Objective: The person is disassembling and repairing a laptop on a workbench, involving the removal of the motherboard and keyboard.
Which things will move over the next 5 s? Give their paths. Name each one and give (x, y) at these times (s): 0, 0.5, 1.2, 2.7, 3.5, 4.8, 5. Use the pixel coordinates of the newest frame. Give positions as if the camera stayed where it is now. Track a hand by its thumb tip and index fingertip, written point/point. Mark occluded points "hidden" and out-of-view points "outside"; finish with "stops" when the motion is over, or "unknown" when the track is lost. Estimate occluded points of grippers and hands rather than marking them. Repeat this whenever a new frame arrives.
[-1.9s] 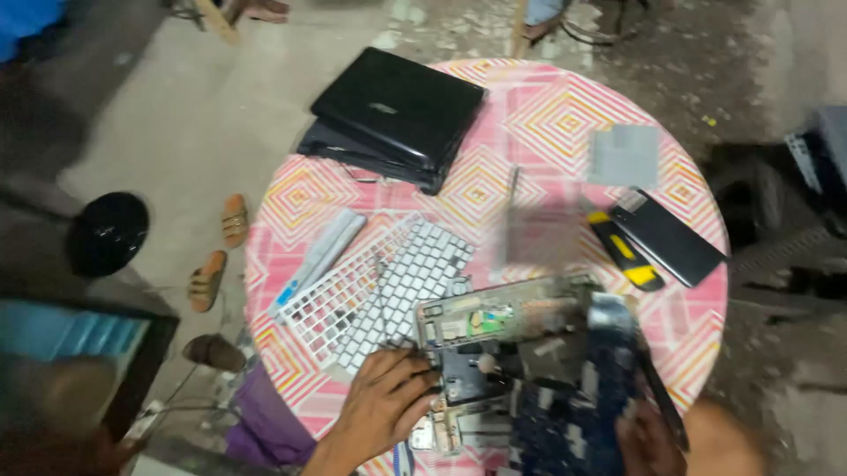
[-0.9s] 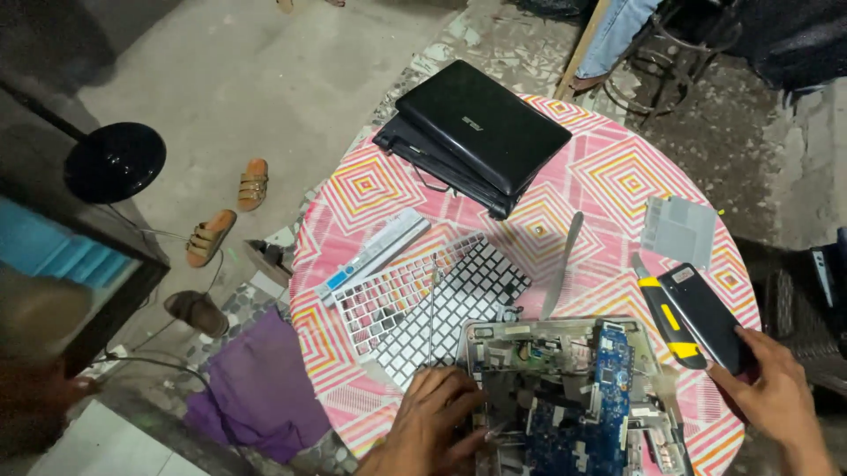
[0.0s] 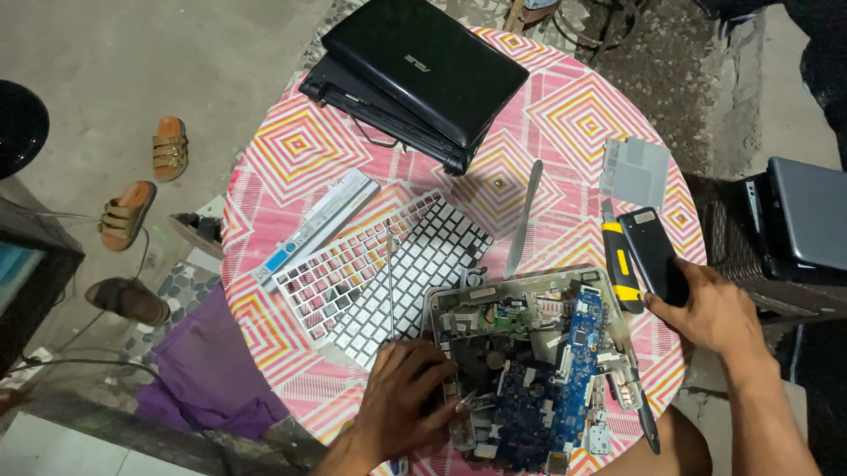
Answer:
black smartphone: (654, 257) (678, 249) stops
right hand: (651, 298)/(680, 259) (724, 273)/(705, 255) (696, 291)/(702, 263) (702, 287)/(714, 264) (649, 257)/(687, 256) (650, 257)/(698, 251) (650, 257)/(692, 256)

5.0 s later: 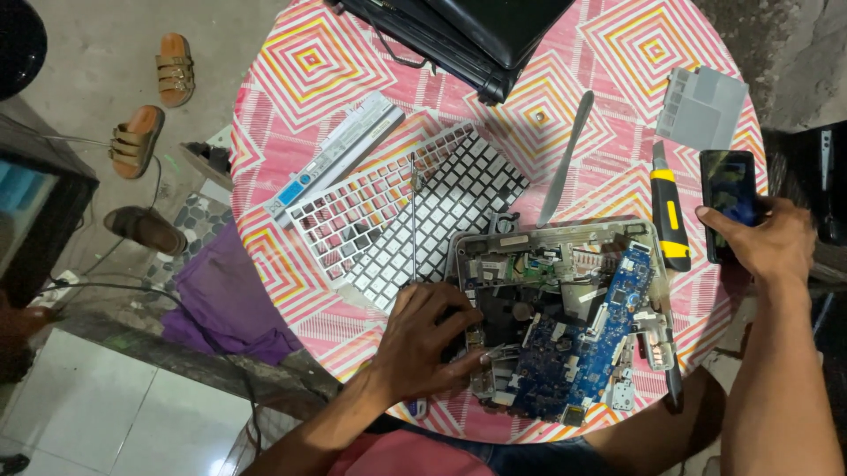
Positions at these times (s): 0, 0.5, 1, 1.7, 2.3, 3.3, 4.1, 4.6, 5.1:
blue laptop motherboard: (584, 350) (584, 350) (584, 350) (584, 350) (584, 350) (604, 363) (558, 339) (599, 309) (586, 307)
open silver laptop base: (559, 313) (559, 313) (559, 313) (559, 313) (559, 313) (591, 306) (569, 331) stops
left hand: (487, 348)/(479, 318) (489, 349)/(478, 318) (491, 354)/(480, 322) (495, 356)/(484, 323) (505, 348)/(493, 314) (578, 356)/(572, 324) (494, 316)/(490, 258) (517, 360)/(494, 304) (453, 353)/(464, 324)
right hand: (702, 211)/(750, 212) (700, 211)/(752, 218) (702, 205)/(751, 199) (690, 210)/(670, 237) (660, 386)/(684, 374) (687, 363)/(699, 348) (610, 399)/(612, 387) (809, 387)/(802, 323) (623, 398)/(615, 356)

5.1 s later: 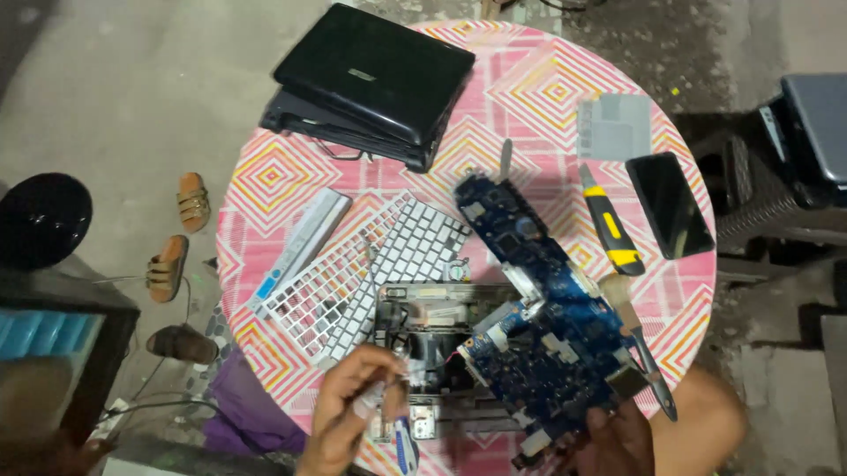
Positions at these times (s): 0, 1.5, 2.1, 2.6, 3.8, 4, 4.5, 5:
blue laptop motherboard: (549, 331) (578, 377) (537, 355) (527, 353) (521, 347) (520, 343) (548, 344) (543, 336)
open silver laptop base: (483, 360) (483, 360) (486, 331) (487, 312) (493, 296) (485, 304) (456, 328) (416, 315)
left hand: (368, 397)/(393, 370) (511, 437)/(505, 380) (406, 367)/(389, 330) (421, 353)/(400, 301) (370, 330)/(371, 307) (377, 371)/(371, 326) (375, 396)/(372, 343) (373, 396)/(356, 342)
right hand: (594, 415)/(587, 374) (672, 428)/(685, 379) (620, 395)/(639, 342) (612, 381)/(618, 337) (601, 386)/(615, 330) (602, 379)/(617, 335) (623, 375)/(639, 331) (599, 358)/(622, 322)

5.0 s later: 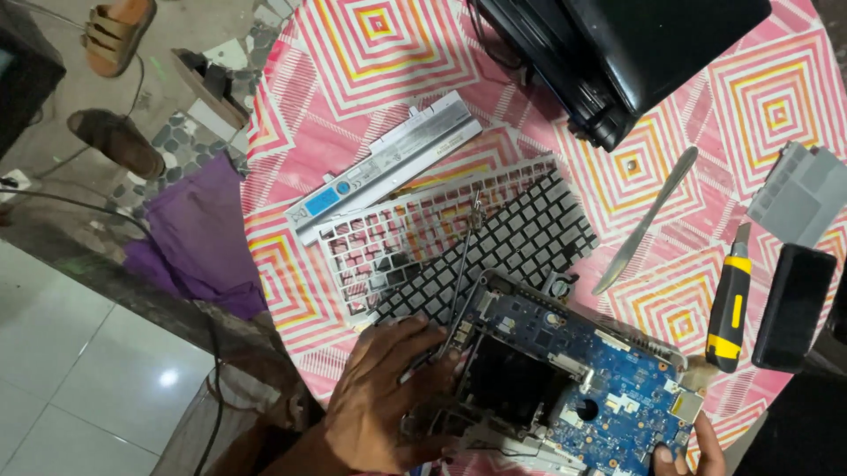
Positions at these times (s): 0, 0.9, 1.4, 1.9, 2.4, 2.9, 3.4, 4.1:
blue laptop motherboard: (592, 374) (587, 376) (566, 376) (591, 383) (608, 383) (611, 382) (601, 389) (670, 415)
open silver laptop base: (562, 377) (563, 370) (577, 386) (619, 411) (652, 414) (664, 409) (679, 449) (652, 439)
left hand: (461, 443)/(455, 361) (458, 429)/(450, 363) (475, 442)/(465, 359) (539, 465)/(558, 389) (623, 449)/(666, 381) outside/(685, 454) (555, 440)/(537, 366) outside/(628, 446)
right hand: (659, 440)/(689, 408) (650, 439)/(693, 414) (672, 455)/(678, 444) outside/(645, 457) outside/(642, 459) outside/(663, 459) outside outside

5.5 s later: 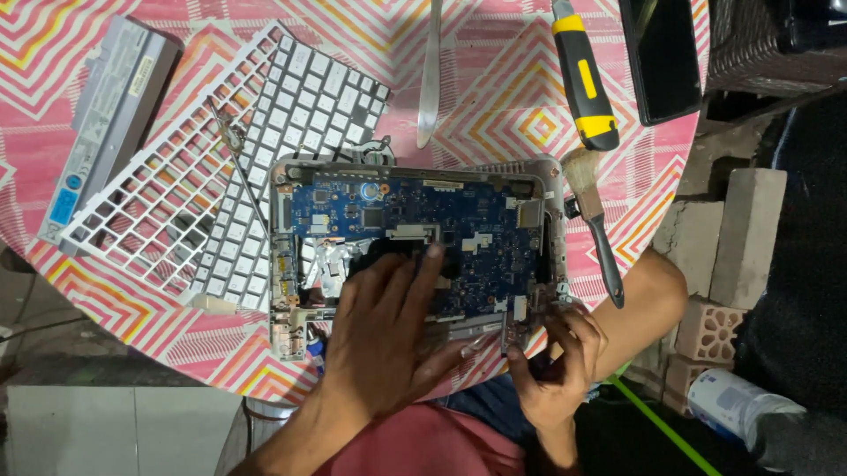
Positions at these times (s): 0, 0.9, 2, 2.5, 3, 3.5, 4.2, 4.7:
blue laptop motherboard: (430, 235) (434, 243) (359, 211) (351, 197) (340, 189) (318, 199) (282, 235) (272, 229)
open silver laptop base: (417, 257) (428, 266) (336, 240) (313, 227) (283, 224) (270, 234) (253, 249) (251, 247)
left hand: (466, 346)/(435, 253) (435, 332)/(410, 266) (274, 278)/(245, 249) (237, 287)/(226, 251) (200, 289)/(203, 257) (207, 281)/(213, 266) (186, 292)/(195, 280) (198, 288)/(205, 272)
right hand: (514, 345)/(544, 318) (533, 331)/(543, 313) (283, 225)/(288, 200) (302, 223)/(290, 202) (275, 240)/(259, 219) (264, 236)/(263, 223) (272, 238)/(271, 226) (258, 238)/(256, 230)

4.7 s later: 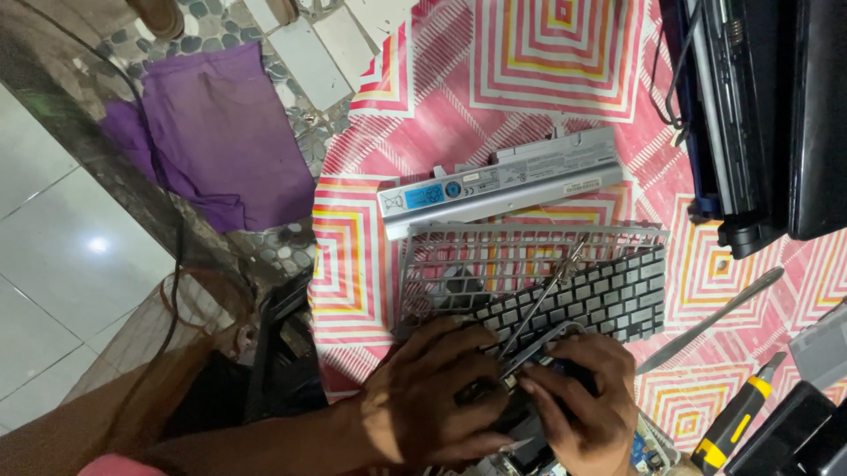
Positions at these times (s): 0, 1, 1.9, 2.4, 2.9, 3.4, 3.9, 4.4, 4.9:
blue laptop motherboard: (556, 397) (585, 445) (594, 440) (591, 439) (592, 440) (593, 439) (597, 437) (608, 440) (627, 467)
open silver laptop base: (566, 432) (564, 433) (568, 433) (567, 433) (569, 433) (569, 432) (573, 430) (588, 434) (602, 452)
left hand: (515, 438)/(499, 397) (522, 445)/(503, 401) (521, 451)/(510, 408) (524, 451)/(504, 408) (526, 451)/(496, 413) (524, 448)/(498, 410) (524, 435)/(516, 395) (533, 432)/(533, 379) (528, 448)/(535, 393)
right hand: (529, 381)/(527, 366) (561, 356)/(569, 341) (559, 359)/(562, 359) (542, 370)/(559, 356) (535, 370)/(557, 346) (546, 362)/(564, 349) (550, 372)/(565, 348) (545, 375)/(567, 350) (580, 373)/(572, 358)

